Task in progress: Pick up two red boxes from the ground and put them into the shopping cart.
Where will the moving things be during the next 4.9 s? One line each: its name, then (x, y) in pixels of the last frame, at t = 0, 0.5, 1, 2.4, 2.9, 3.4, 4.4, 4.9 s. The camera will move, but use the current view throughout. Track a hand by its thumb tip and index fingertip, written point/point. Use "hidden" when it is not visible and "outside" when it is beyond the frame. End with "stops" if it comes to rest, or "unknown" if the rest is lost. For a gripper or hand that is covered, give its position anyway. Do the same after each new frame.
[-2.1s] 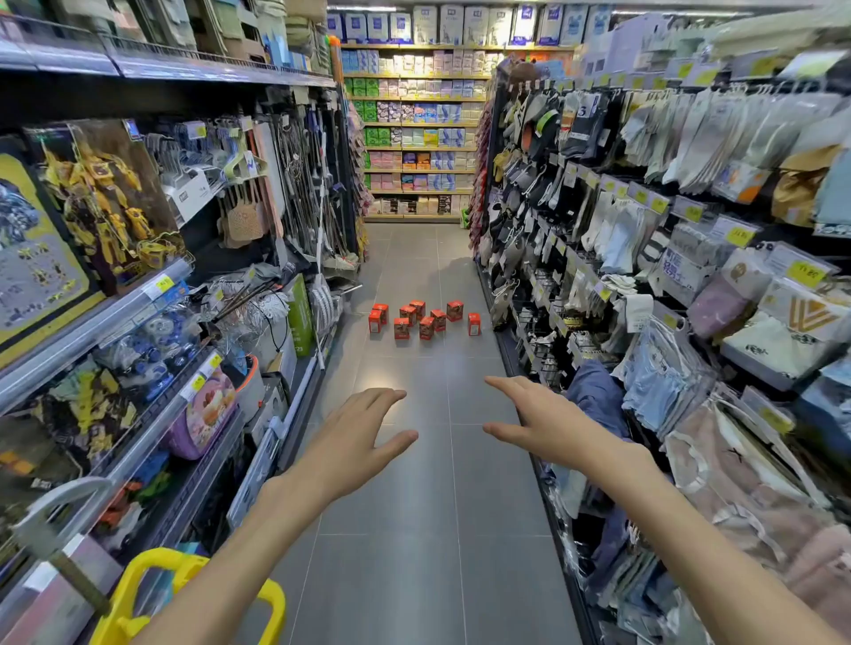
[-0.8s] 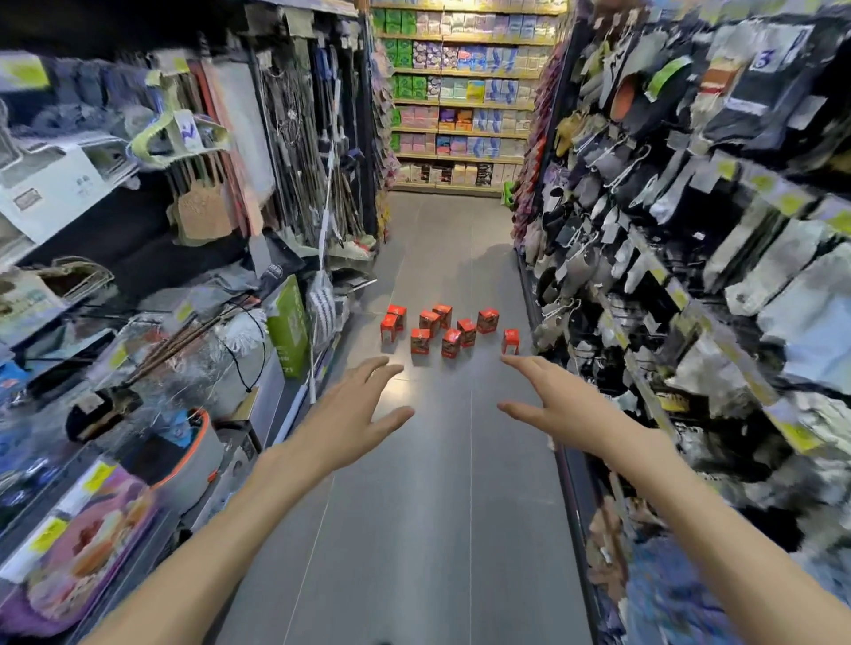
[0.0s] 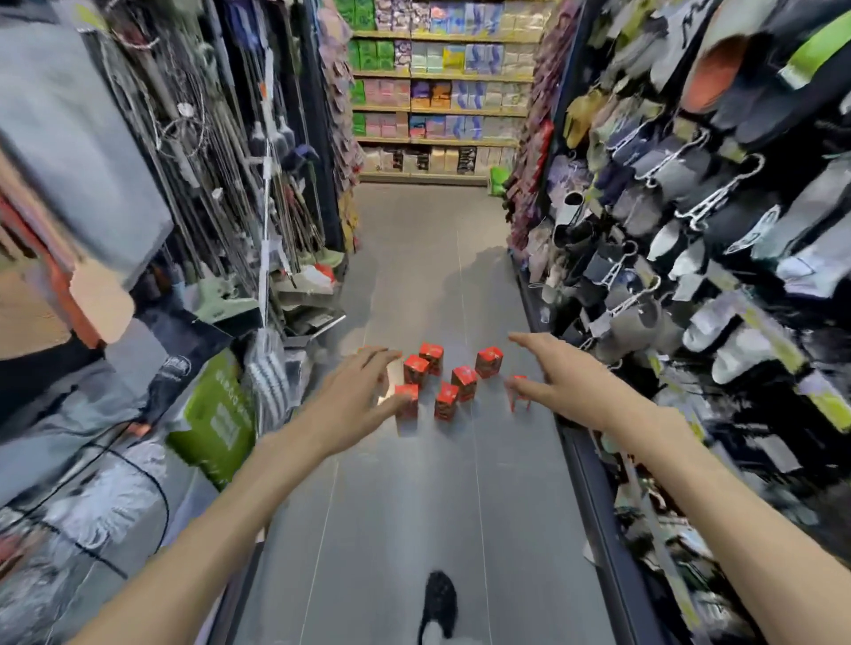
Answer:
red box: (408, 400) (408, 400) (408, 400) (402, 390) (396, 370) (378, 237) (250, 216) outside
red box: (447, 402) (447, 402) (447, 402) (444, 402) (446, 377) (421, 237) (266, 175) (266, 462)
left hand: (410, 392)/(400, 354) (401, 269)/(394, 251) (404, 245)/(401, 237) (402, 392)/(399, 375) (397, 370)/(393, 356) (385, 233)/(372, 224) (268, 196)/(187, 189) (466, 526)/outside
right hand: (504, 380)/(508, 335) (457, 250)/(460, 231) (439, 239)/(442, 224) (452, 384)/(434, 379) (444, 368)/(442, 356) (419, 227)/(422, 216) (288, 154)/(252, 136) (346, 382)/(255, 374)

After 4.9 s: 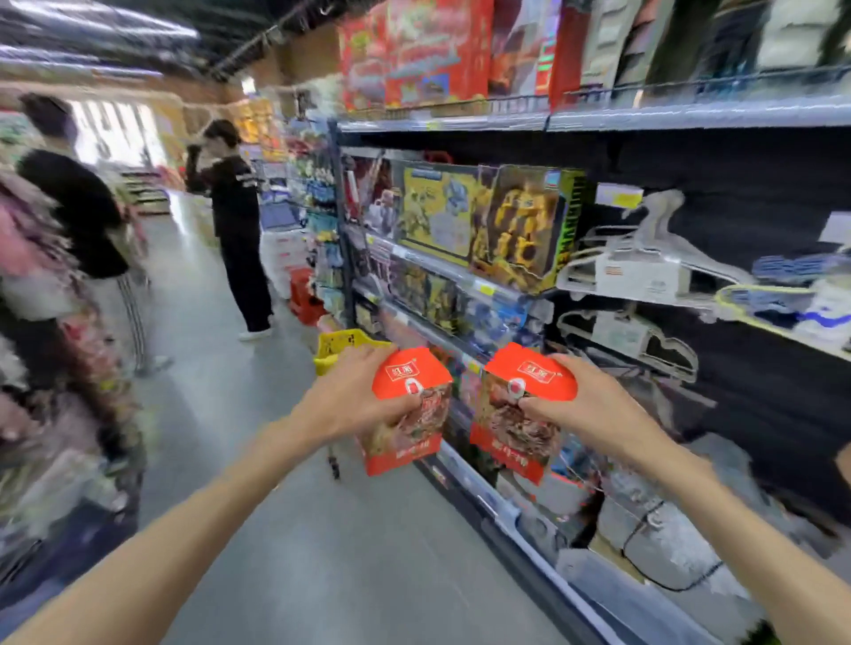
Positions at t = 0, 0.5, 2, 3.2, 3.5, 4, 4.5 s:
red box: (406, 408) (227, 361) (272, 243) (348, 338) (352, 349) stops
red box: (521, 410) (316, 333) (297, 235) (343, 322) (344, 338) (354, 353) (356, 358)
left hand: (422, 399)/(398, 346) (234, 340)/(211, 315) (271, 235)/(276, 227) (340, 336)/(355, 332) (340, 347)/(355, 343) stops
right hand: (514, 401)/(536, 370) (291, 317)/(310, 302) (282, 221)/(303, 222) (334, 316)/(351, 324) (335, 333)/(353, 338) (348, 354)/(363, 349) (350, 360)/(367, 353)

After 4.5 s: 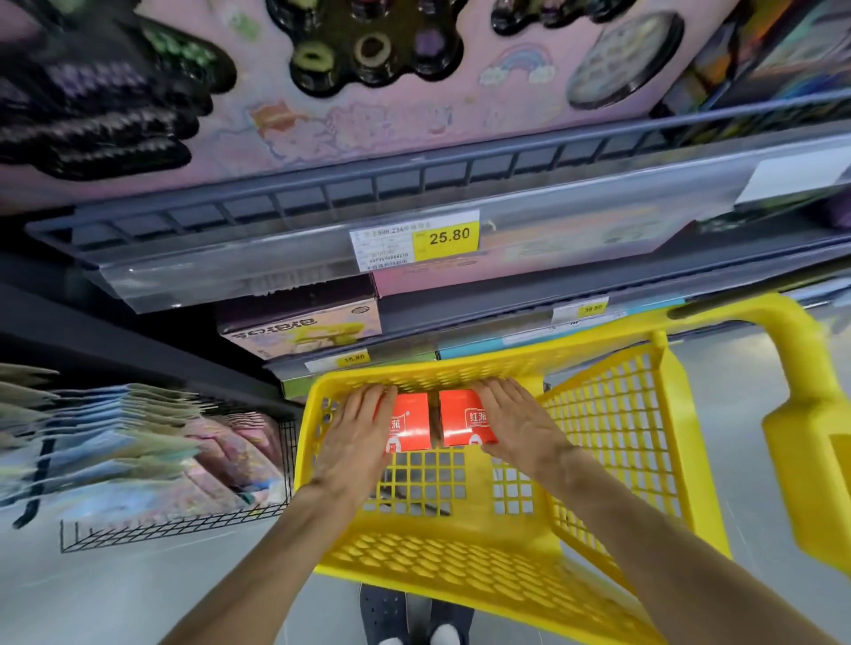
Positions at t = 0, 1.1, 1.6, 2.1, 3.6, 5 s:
left hand: (391, 454)/(389, 384) (378, 444)/(387, 389) (389, 449)/(396, 392) unknown
right hand: (476, 443)/(475, 374) (460, 442)/(459, 386) (474, 455)/(485, 374) unknown

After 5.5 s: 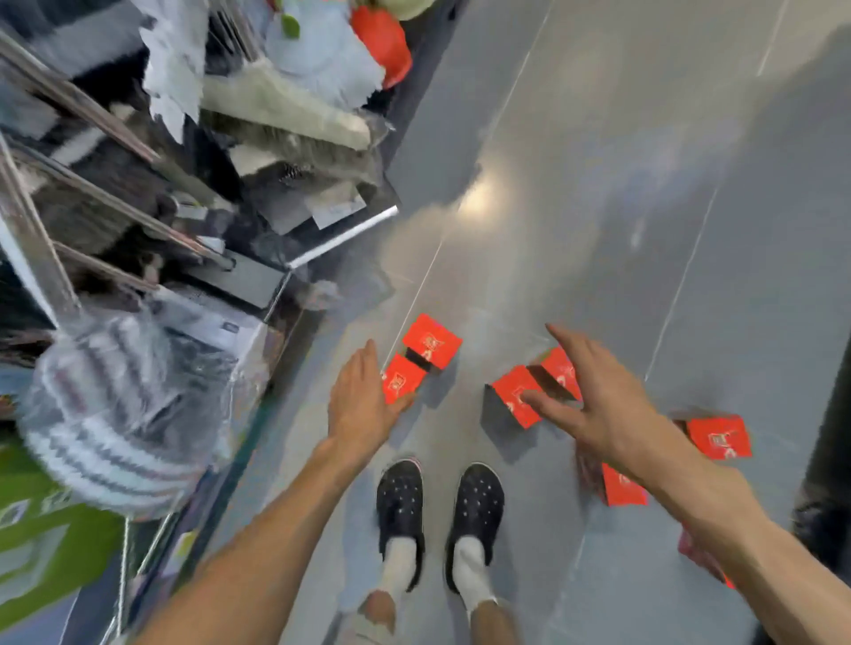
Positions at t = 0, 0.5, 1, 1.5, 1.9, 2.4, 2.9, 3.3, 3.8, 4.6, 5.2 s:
red box: (402, 380) (401, 386) (392, 421) (358, 387) outside hidden hidden hidden hidden hidden hidden
red box: (516, 396) (516, 396) (514, 391) (512, 361) outside hidden hidden hidden hidden hidden hidden
left hand: (413, 394)/(366, 345) (419, 405)/(390, 385) (398, 448)/(377, 403) (348, 420)/(339, 366) unknown
right hand: (524, 393)/(549, 328) (504, 406)/(524, 362) (503, 416)/(531, 380) (482, 372)/(525, 351) unknown

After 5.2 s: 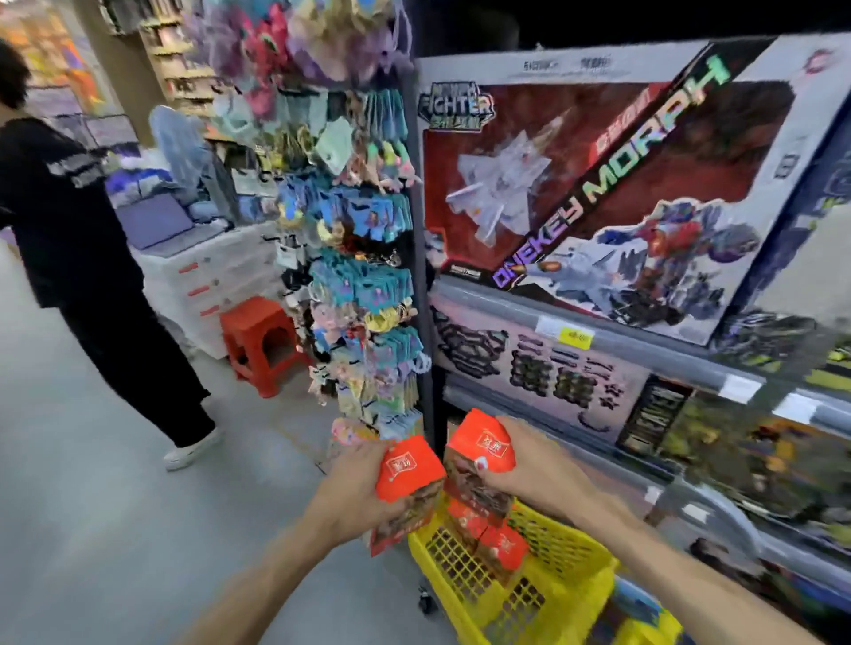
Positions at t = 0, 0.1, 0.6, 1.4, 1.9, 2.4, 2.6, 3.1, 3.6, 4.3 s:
red box: (407, 489) (420, 467) (460, 462) (459, 512) (456, 512) (458, 533) (453, 535) (458, 526) hidden hidden
red box: (480, 461) (491, 451) (525, 493) (533, 548) (532, 568) (531, 566) (530, 567) (531, 555) hidden hidden
left hand: (409, 501)/(398, 446) (420, 476)/(414, 429) (450, 474)/(467, 436) (446, 524)/(466, 491) (441, 525)/(467, 492) (441, 542)/(469, 515) (428, 544)/(460, 518) (453, 534)/(474, 507) (611, 602)/(676, 567) unknown
right hand: (478, 467)/(489, 430) (488, 454)/(503, 413) (512, 489)/(557, 484) (522, 567)/(548, 543) (532, 592)/(543, 559) (528, 592)/(551, 552) (527, 593)/(552, 554) (526, 580)/(551, 545) outside unknown

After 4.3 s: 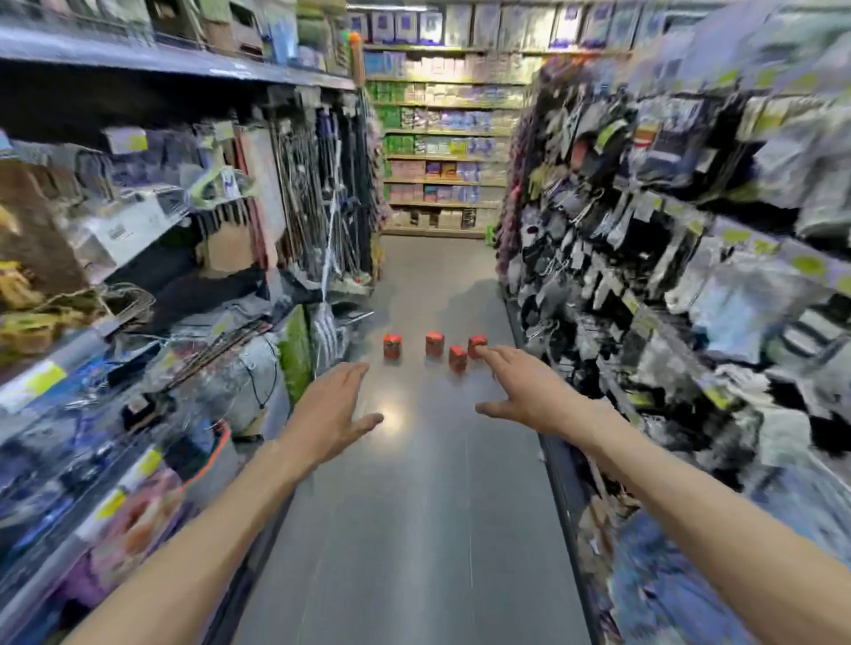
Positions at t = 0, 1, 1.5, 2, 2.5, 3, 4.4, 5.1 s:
red box: (392, 347) (392, 347) (392, 347) (392, 347) (392, 347) (396, 339) (379, 232) (354, 213)
red box: (435, 344) (435, 344) (435, 344) (435, 344) (435, 344) (435, 345) (411, 242) (367, 223)
left hand: (383, 414)/(361, 365) (407, 249)/(400, 233) (401, 235)/(397, 222) (393, 268)/(393, 260) (389, 332)/(395, 325) (393, 332)/(395, 325) (382, 224)/(377, 219) (364, 202)/(349, 196)
right hand: (477, 407)/(480, 348) (450, 241)/(453, 221) (435, 222)/(437, 209) (420, 251)/(424, 245) (416, 305)/(418, 300) (424, 317)/(427, 312) (408, 213)/(409, 210) (379, 193)/(369, 189)

